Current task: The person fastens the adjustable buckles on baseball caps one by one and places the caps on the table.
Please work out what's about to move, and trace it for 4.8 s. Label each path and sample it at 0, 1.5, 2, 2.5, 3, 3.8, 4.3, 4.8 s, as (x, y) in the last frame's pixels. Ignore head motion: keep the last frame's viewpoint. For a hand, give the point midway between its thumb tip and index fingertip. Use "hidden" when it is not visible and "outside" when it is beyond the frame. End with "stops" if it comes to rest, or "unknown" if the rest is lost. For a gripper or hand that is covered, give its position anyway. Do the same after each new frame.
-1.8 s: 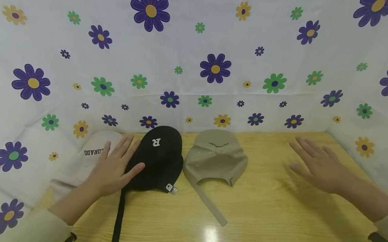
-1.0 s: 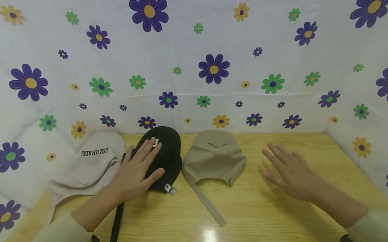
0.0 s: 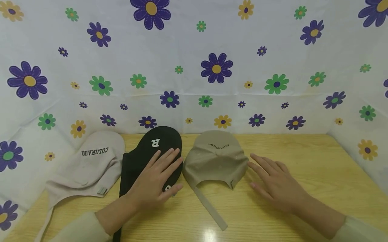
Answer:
left hand: (177, 168) (203, 198) (205, 202) (202, 202) (198, 199) (198, 189) (200, 188) (201, 188)
right hand: (240, 170) (223, 183) (222, 185) (221, 182) (223, 181) (222, 182) stops

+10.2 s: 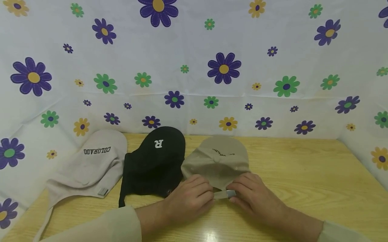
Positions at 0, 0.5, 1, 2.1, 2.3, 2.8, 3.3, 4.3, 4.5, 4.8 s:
left hand: (206, 193) (207, 194) (207, 194) (210, 193) stops

